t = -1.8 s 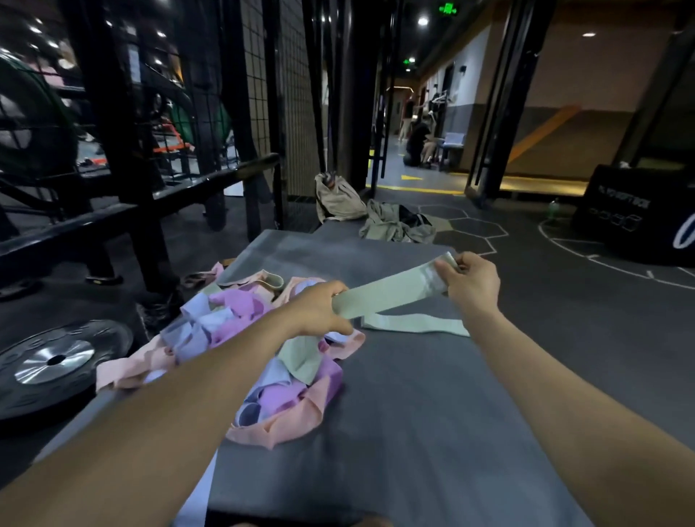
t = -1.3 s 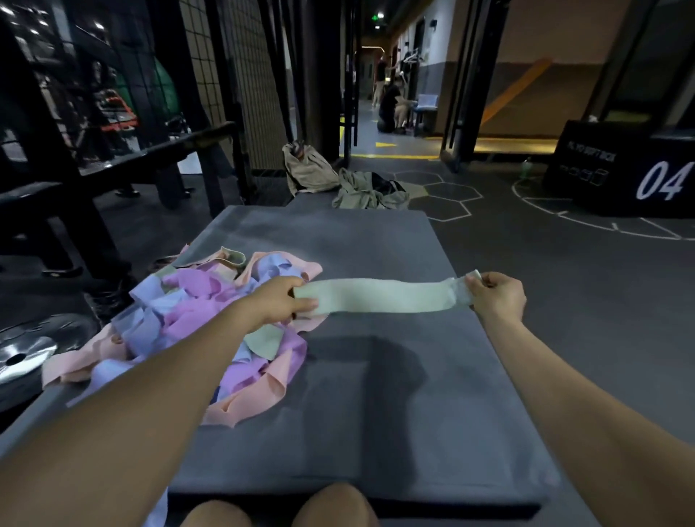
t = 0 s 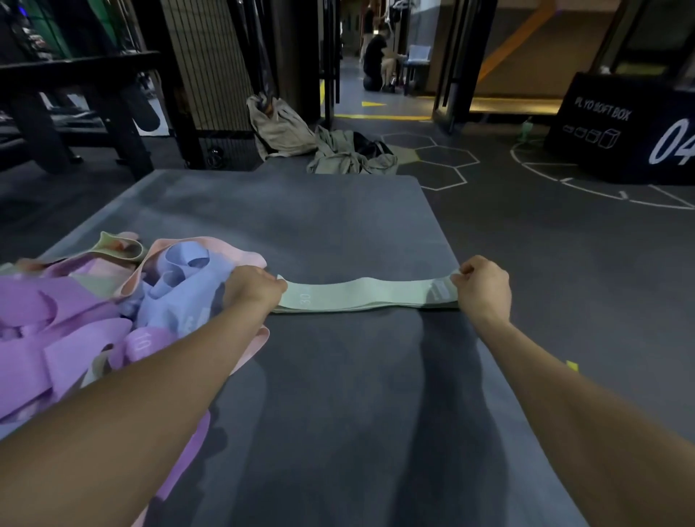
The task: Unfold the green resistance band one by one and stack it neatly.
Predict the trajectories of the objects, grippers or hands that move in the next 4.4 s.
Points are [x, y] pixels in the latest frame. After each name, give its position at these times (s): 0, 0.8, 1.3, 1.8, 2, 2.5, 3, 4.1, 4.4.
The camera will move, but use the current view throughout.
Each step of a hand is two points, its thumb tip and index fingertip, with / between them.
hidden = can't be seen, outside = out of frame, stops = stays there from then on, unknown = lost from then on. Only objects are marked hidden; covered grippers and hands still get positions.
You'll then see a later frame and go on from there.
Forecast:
green resistance band: [367, 292] [365, 292] [347, 314] stops
green resistance band: [98, 367] [98, 367] [98, 367] [98, 367] [98, 367] outside outside [18, 355] [55, 384]
left hand: [277, 281]/[273, 288] [324, 310]/[322, 273] [309, 295]/[309, 262] [127, 364]/[148, 320] [20, 421]/[47, 368] outside outside outside outside
right hand: [460, 272]/[463, 274] [364, 313]/[368, 270] [352, 302]/[361, 263] [167, 366]/[192, 331] [79, 413]/[101, 389] outside outside [127, 238]/[126, 239] [126, 306]/[74, 320]

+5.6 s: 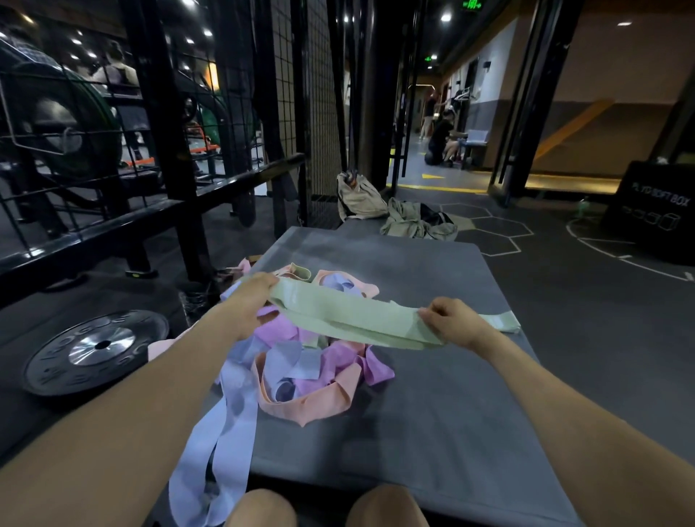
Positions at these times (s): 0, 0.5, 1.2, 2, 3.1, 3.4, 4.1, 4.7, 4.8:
green resistance band: [354, 316] [386, 323] [454, 306] [452, 316] [437, 314] [460, 316] stops
bunch of pink, purple and blue bands: [291, 353] [291, 353] [291, 353] [291, 353] [291, 353] [291, 353] [291, 353] [291, 353] [248, 330]
left hand: [277, 280]/[283, 279] [303, 297]/[310, 289] [396, 286]/[398, 283] [388, 303]/[391, 295] [412, 317]/[408, 291] [385, 312]/[384, 293] [240, 357]/[237, 337] [254, 408]/[243, 361] [249, 399]/[246, 370]
right hand: [418, 310]/[435, 324] [449, 334]/[455, 317] [523, 306]/[523, 302] [510, 314]/[516, 307] [439, 325]/[443, 296] [405, 318]/[409, 295] [295, 342]/[299, 325] [319, 343]/[321, 340] [322, 340]/[320, 338]

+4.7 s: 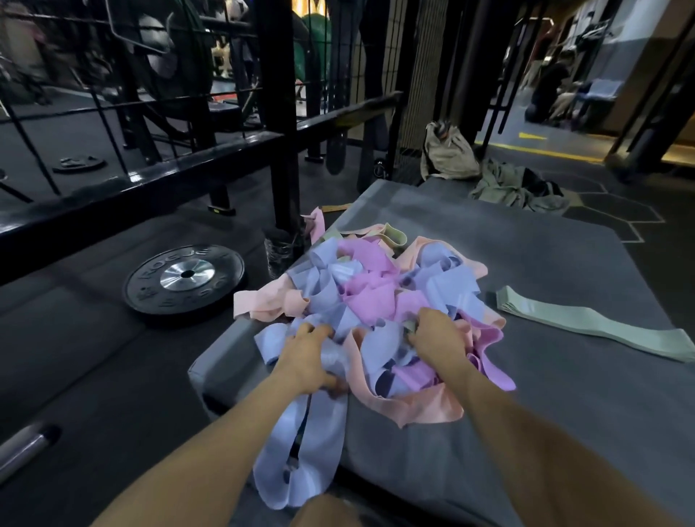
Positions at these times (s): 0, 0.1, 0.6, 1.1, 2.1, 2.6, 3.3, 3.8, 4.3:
green resistance band: [409, 325] [408, 325] [428, 227] [435, 263] [416, 257] [428, 302] [499, 294] [563, 377] [600, 373]
bunch of pink, purple and blue bands: [367, 315] [367, 316] [399, 303] [409, 328] stops
left hand: [343, 389]/[332, 332] [337, 378]/[334, 343] [367, 225]/[367, 218] [417, 267]/[401, 251] [436, 212]/[395, 223] [412, 161]/[420, 189] [383, 249]/[381, 244] [454, 306]/[474, 288] [511, 323]/[523, 316]
right hand: [421, 328]/[421, 324] [424, 325]/[420, 322] [450, 227]/[451, 234] [454, 255]/[470, 267] [450, 222]/[455, 220] [486, 266]/[480, 229] [657, 318]/[605, 303] outside/[694, 367] outside

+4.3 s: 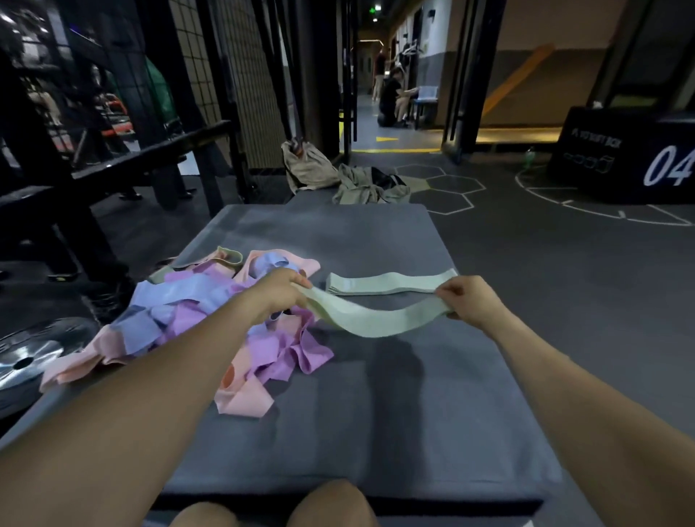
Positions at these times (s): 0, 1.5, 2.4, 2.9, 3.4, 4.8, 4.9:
green resistance band: [375, 321] [395, 278] [391, 280] [386, 280] stops
left hand: [302, 304]/[311, 295] [335, 271]/[328, 262] [326, 279]/[329, 268] [355, 296]/[353, 263] [369, 294]/[366, 263] [199, 259]/[195, 248] [197, 261]/[192, 250]
right hand: [441, 295]/[440, 305] [459, 269]/[459, 262] [459, 272]/[452, 267] [388, 296]/[389, 264] [404, 296]/[406, 261] [237, 251]/[242, 244] [229, 254]/[238, 244]

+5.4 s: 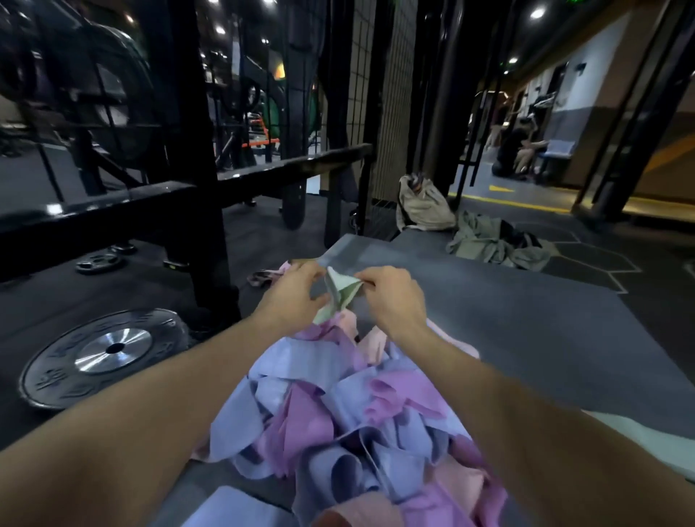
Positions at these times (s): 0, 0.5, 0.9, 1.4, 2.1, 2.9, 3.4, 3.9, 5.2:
green resistance band: [340, 291] [485, 317] outside outside outside outside outside [680, 452] [687, 467]
left hand: [327, 297]/[323, 273] [448, 199]/[448, 198] [586, 285]/[574, 318] [430, 250]/[444, 284] [360, 362]/[363, 349] [512, 387]/[515, 370] [530, 379]/[532, 370] [511, 382]/[502, 370] [530, 403]/[527, 357]
right hand: [370, 288]/[359, 289] [534, 194]/[517, 220] [638, 343]/[598, 323] outside outside outside outside outside [579, 425]/[575, 374]

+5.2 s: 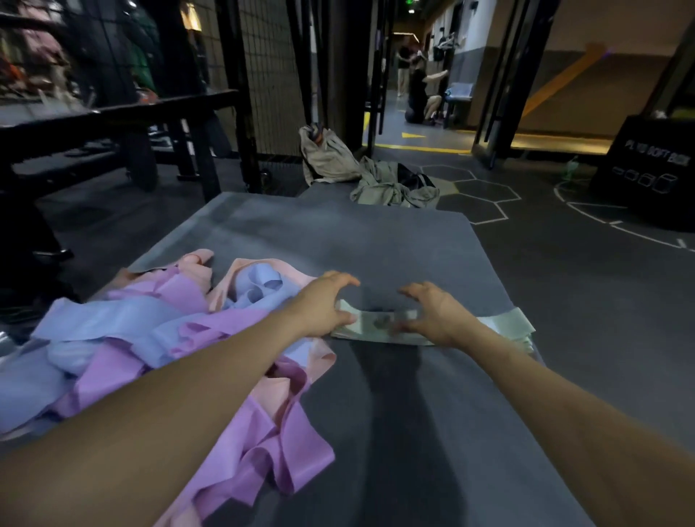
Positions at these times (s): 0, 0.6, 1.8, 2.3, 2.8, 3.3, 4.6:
green resistance band: hidden hidden [143, 260] [119, 231] [32, 213] [80, 220] [304, 367]
green resistance band: hidden hidden hidden hidden [156, 285] [190, 319] [190, 319]
bunch of pink, purple and blue bands: [168, 348] [168, 348] [197, 371] [209, 363] [218, 379] stops
left hand: [354, 316]/[356, 279] [92, 299]/[96, 281] [76, 322]/[80, 303] [71, 229]/[83, 222] outside outside/[12, 142] [294, 217]/[305, 232]
right hand: [392, 325]/[397, 286] [147, 299]/[172, 278] [215, 260]/[202, 250] [174, 253]/[158, 239] [39, 268]/[68, 226] [98, 155]/[86, 148] [331, 232]/[293, 243]

